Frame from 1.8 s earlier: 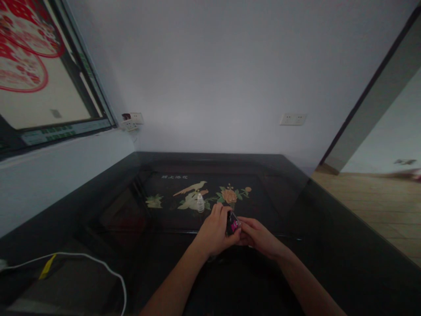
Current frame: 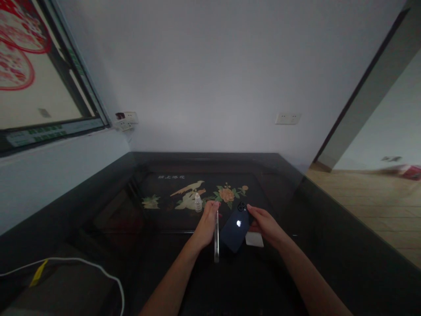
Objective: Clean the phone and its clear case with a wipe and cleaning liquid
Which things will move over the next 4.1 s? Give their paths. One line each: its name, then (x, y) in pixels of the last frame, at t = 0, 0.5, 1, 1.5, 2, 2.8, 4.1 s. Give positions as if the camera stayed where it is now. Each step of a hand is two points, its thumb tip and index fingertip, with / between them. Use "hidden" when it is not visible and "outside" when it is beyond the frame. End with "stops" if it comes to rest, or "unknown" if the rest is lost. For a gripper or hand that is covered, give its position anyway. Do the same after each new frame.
dark blue smartphone: (237, 227) (239, 227) (239, 228) (238, 230) (238, 230) (230, 231) (240, 236)
left hand: (215, 202)/(220, 207) (224, 209)/(219, 208) (227, 223)/(220, 212) (225, 219)/(220, 209) (224, 211)/(224, 206) (237, 218)/(240, 221) (243, 270)/(243, 214)

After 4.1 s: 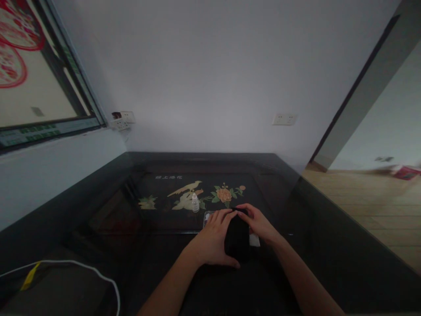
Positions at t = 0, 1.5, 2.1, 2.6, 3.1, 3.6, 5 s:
white square wipe: (255, 240) (255, 240) (255, 240) (249, 234) (251, 233) (255, 230) (251, 234)
small clear bottle: (195, 205) (195, 205) (195, 205) (195, 205) (195, 205) (195, 205) (204, 201)
white dropper cap: (194, 196) (194, 196) (194, 196) (194, 196) (194, 196) (194, 196) (204, 191)
left hand: (240, 270)/(240, 214) (235, 265)/(234, 211) (236, 266)/(234, 211) (236, 267)/(233, 212) (236, 268)/(232, 212) (237, 269)/(232, 214) (208, 201)/(205, 198)
right hand: (237, 212)/(236, 209) (234, 210)/(233, 215) (235, 212)/(232, 216) (244, 211)/(242, 210) (246, 224)/(244, 218) (253, 213)/(251, 210) (240, 209)/(238, 210)

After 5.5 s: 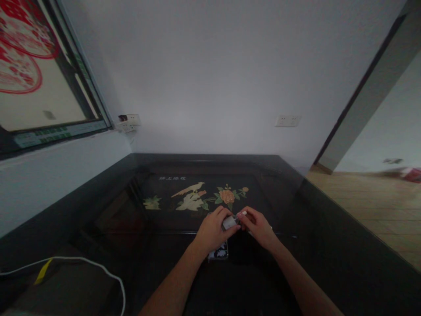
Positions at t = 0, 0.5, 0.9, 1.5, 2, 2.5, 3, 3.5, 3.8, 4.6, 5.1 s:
small clear bottle: (229, 223) (228, 221) (228, 223) (228, 224) (228, 223) (228, 223) (228, 221) (206, 205) (198, 204) stops
white dropper cap: (242, 214) (240, 214) (242, 216) (242, 216) (242, 215) (242, 215) (243, 212) (256, 201) (260, 200) (259, 204) (261, 203)
left hand: (239, 228)/(234, 220) (236, 221)/(235, 222) (236, 223)/(235, 223) (236, 223)/(235, 223) (236, 223)/(236, 223) (236, 223)/(235, 224) (236, 222)/(234, 222) (209, 204)/(206, 200) (200, 206)/(197, 203) stops
right hand: (238, 214)/(240, 220) (239, 219)/(235, 213) (238, 218)/(237, 217) (238, 218)/(238, 218) (239, 217)/(238, 215) (239, 219)/(240, 214) (242, 213)/(242, 209) (257, 202)/(258, 200) (264, 197)/(260, 193) (259, 202)/(256, 202) (260, 200)/(257, 200)

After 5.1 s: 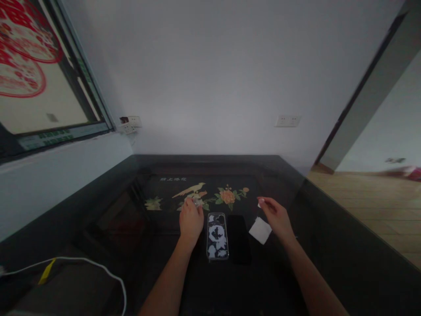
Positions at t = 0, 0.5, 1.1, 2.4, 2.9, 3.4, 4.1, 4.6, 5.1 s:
small clear bottle: (198, 205) (216, 208) (224, 215) (228, 223) (228, 222) (228, 224) (228, 223) (229, 224) (225, 218)
white dropper cap: (261, 204) (255, 202) (250, 206) (240, 218) (242, 215) (240, 215) (239, 214) (240, 215) (232, 208)
left hand: (198, 206)/(195, 202) (221, 209)/(219, 202) (231, 220)/(230, 209) (236, 228)/(236, 216) (237, 227)/(236, 217) (238, 229)/(236, 219) (237, 227)/(235, 218) (237, 229)/(236, 218) (232, 221)/(229, 213)
right hand: (260, 200)/(257, 200) (258, 201)/(256, 200) (252, 204)/(250, 203) (239, 215)/(241, 219) (239, 220)/(237, 217) (244, 218)/(239, 208) (241, 218)/(238, 209) (240, 219)/(238, 210) (242, 214)/(239, 208)

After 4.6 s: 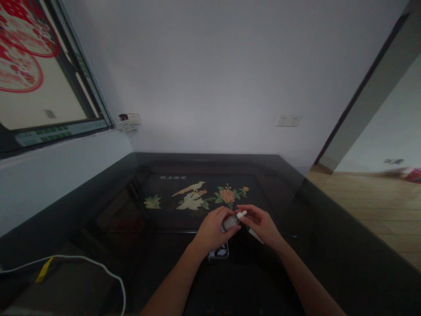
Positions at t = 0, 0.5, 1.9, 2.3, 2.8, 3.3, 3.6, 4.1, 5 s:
clear patterned phone case: (220, 248) (220, 248) (220, 248) (226, 231) (225, 228) (236, 226) (232, 219) (228, 222) (228, 221)
white square wipe: (256, 235) (256, 235) (256, 235) (266, 228) (262, 215) (245, 203) (235, 219) (246, 210) (231, 237)
small clear bottle: (230, 223) (225, 217) (201, 206) stops
white dropper cap: (241, 214) (233, 207) (200, 197) stops
left hand: (238, 228)/(237, 217) (233, 220)/(229, 212) (207, 205)/(196, 200) (209, 221)/(202, 232) (213, 220)/(212, 222) (229, 217)/(226, 217) (225, 212)/(222, 212) (222, 212)/(221, 212) (222, 210)/(221, 213)
right hand: (241, 218)/(239, 209) (243, 213)/(240, 207) (255, 213)/(255, 212) (258, 222)/(262, 218) (259, 213)/(259, 213) (244, 213)/(239, 208) (230, 231)/(225, 229) (244, 209)/(243, 209) (230, 240)/(229, 239)

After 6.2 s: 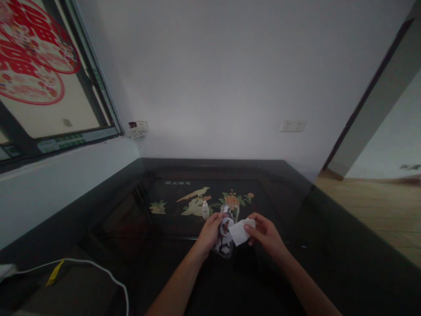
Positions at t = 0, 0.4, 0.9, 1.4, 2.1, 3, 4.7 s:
clear patterned phone case: (226, 233) (228, 237) (228, 235) (231, 235) (224, 235) (223, 242) (213, 240)
white square wipe: (241, 231) (248, 212) (236, 233) (248, 214) (241, 260) (255, 214) (263, 211)
left hand: (224, 212)/(227, 218) (231, 215)/(240, 228) (225, 211)/(238, 222) (227, 213)/(239, 224) (232, 217)/(227, 226) (230, 232)/(215, 223) (256, 236)/(236, 228)
right hand: (245, 227)/(246, 226) (251, 216)/(256, 217) (237, 240)/(238, 237) (252, 216)/(256, 218) (245, 252)/(246, 247) (257, 212)/(259, 213) (265, 208)/(266, 209)

